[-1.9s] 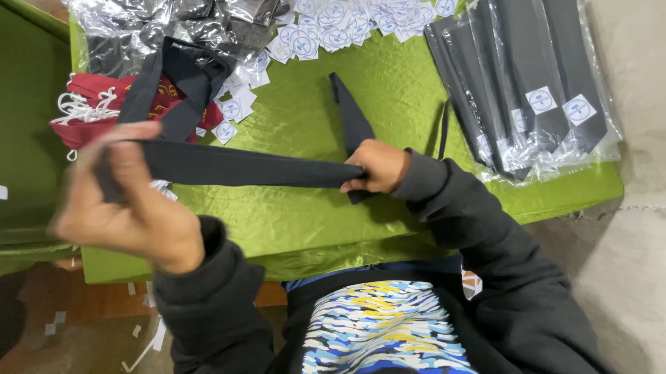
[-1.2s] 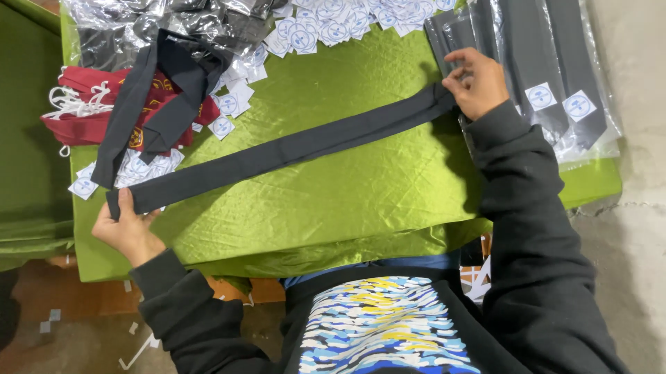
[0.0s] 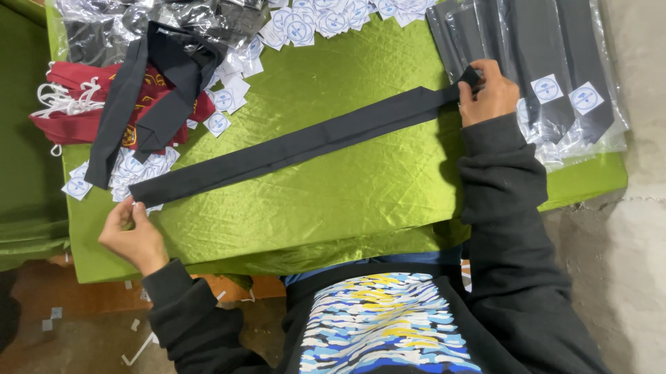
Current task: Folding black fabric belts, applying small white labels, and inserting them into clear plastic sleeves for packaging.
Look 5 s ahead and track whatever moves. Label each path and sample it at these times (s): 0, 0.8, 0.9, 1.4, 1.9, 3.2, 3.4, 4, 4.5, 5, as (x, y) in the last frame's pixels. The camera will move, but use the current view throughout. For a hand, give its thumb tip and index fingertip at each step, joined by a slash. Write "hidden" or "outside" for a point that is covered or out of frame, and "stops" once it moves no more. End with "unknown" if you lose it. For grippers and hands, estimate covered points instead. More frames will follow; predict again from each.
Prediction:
black fabric necktie: (297, 146) (281, 151) (279, 148) (278, 147) (276, 150) (274, 151) (275, 151) stops
left hand: (138, 204)/(131, 198) (324, 169)/(318, 138) (324, 168)/(317, 137) (323, 168)/(317, 137) (321, 168)/(315, 138) (370, 143)/(370, 118) (367, 149)/(371, 121) (337, 163)/(328, 130) (206, 207)/(181, 185) (190, 207)/(160, 191)
right hand: (463, 83)/(472, 68) (357, 151)/(354, 116) (384, 120)/(391, 87) (380, 103)/(393, 69) (403, 110)/(408, 83) (399, 96)/(403, 98) (362, 149)/(358, 114) (369, 143)/(367, 107) (373, 141)/(370, 108) (381, 139)/(374, 107)

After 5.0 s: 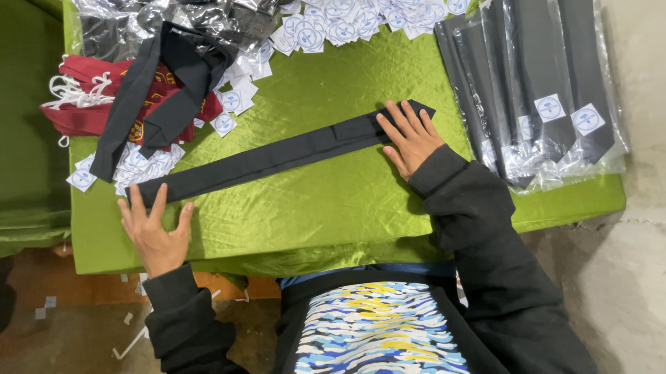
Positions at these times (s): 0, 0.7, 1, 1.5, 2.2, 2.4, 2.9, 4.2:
black fabric necktie: (283, 155) (281, 154) (280, 156) (280, 154) (280, 153) (281, 154) (276, 156) (338, 135)
left hand: (191, 205)/(163, 188) (229, 166)/(222, 156) (343, 140)/(340, 123) (346, 147)/(347, 133) (284, 186)/(270, 155) (220, 200)/(191, 177) (136, 205)/(131, 189) (289, 168)/(287, 135)
right hand: (383, 148)/(378, 116) (396, 136)/(393, 121) (399, 133)/(395, 123) (399, 132)/(396, 122) (373, 160)/(370, 128) (374, 160)/(370, 128) (373, 160)/(364, 134) (361, 126)/(363, 118)

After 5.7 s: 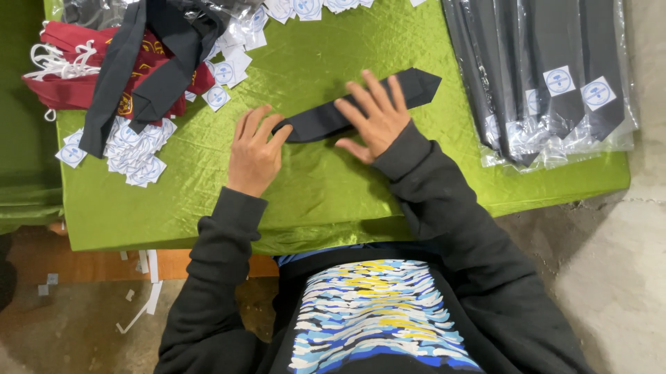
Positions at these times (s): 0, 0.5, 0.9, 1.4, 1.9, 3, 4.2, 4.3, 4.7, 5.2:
black fabric necktie: (349, 111) (339, 138) (358, 135) (364, 111) (374, 112) (373, 107) (368, 102) (368, 103) (368, 104) (374, 106)
left hand: (276, 131)/(289, 130) (264, 163)/(273, 154) (319, 193)/(318, 159) (364, 122)/(363, 98) (382, 176)/(376, 150) (378, 200)/(374, 169) (369, 192)/(357, 173) (369, 192)/(349, 168) (371, 196)/(361, 170) (378, 207)/(383, 205)
right hand: (334, 139)/(337, 103) (397, 118)/(395, 110) (385, 86)/(382, 47) (392, 37)/(389, 20) (379, 51)/(389, 20) (374, 46)/(386, 11) (377, 42)/(380, 18) stops

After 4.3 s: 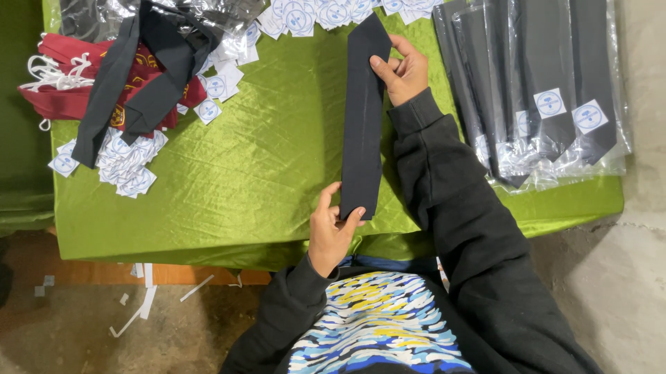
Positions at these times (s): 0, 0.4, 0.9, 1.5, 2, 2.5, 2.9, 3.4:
left hand: (363, 208)/(343, 183) (363, 213)/(354, 186) (371, 224)/(376, 222) (360, 239)/(334, 202) (336, 222)/(337, 211) (362, 246)/(342, 209) (331, 165)/(316, 135) (376, 221)/(377, 218)

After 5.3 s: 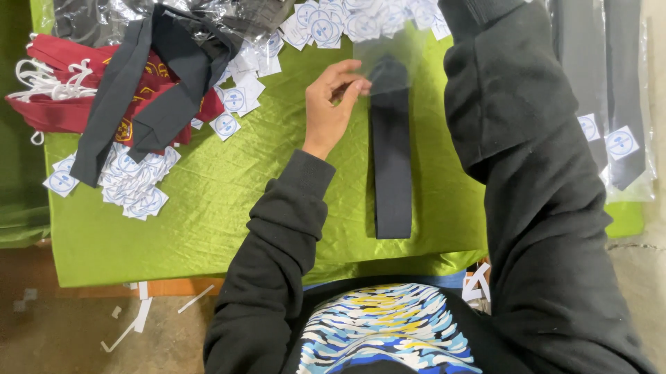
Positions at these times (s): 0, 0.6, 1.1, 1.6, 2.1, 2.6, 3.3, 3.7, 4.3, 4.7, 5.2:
black fabric necktie: (391, 149) (391, 149) (391, 149) (391, 149) (396, 145) (391, 148) (386, 164) (387, 157) (382, 153) (381, 143) (377, 149)
clear plastic sleeve: (401, 47) (363, 46) (398, 38) (348, 43) (344, 37) (337, 33) (343, 35) (350, 31) (354, 43) (361, 42) (353, 62)
left hand: (361, 82)/(357, 59) (347, 70)/(337, 47) (364, 79)/(368, 73) (345, 70)/(337, 52) (343, 66)/(332, 50) (336, 62)/(325, 50) (340, 62)/(329, 49) (349, 70)/(339, 55) (362, 86)/(351, 65) (361, 88)/(349, 63) (233, 116)/(217, 107)

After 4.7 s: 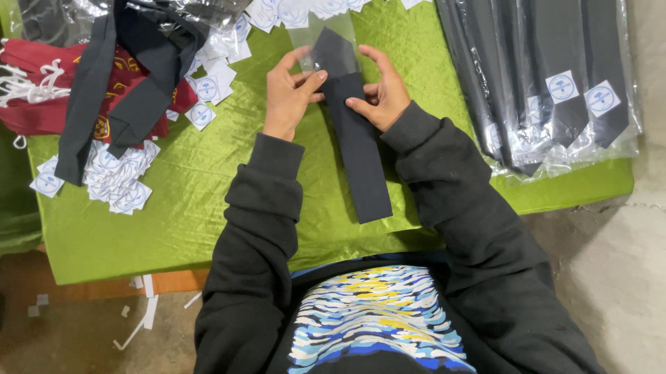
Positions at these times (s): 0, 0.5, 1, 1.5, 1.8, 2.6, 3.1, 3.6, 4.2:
black fabric necktie: (354, 128) (350, 134) (350, 134) (350, 134) (350, 134) (349, 148) (352, 147) stops
clear plastic sleeve: (323, 26) (317, 48) (317, 48) (319, 45) (318, 47) (330, 45) stops
small white label with blue logo: (200, 115) (201, 114) (274, 127) (316, 112) (339, 114) (382, 58) (388, 49) (398, 49) (372, 77)
left hand: (325, 72)/(313, 49) (205, 112)/(187, 104) (277, 132)/(267, 114) (321, 120)/(307, 107) (349, 116)/(333, 101) (360, 168)/(361, 144) (366, 135)/(349, 97) (361, 124)/(367, 92) (358, 102)/(349, 80)
right hand: (347, 97)/(357, 48) (381, 61)/(385, 60) (370, 71)/(371, 67) (353, 87)/(352, 83) (347, 94)/(347, 102) (386, 55)/(389, 55) (389, 61)/(394, 41) (396, 61)/(394, 38) (377, 62)/(369, 69)

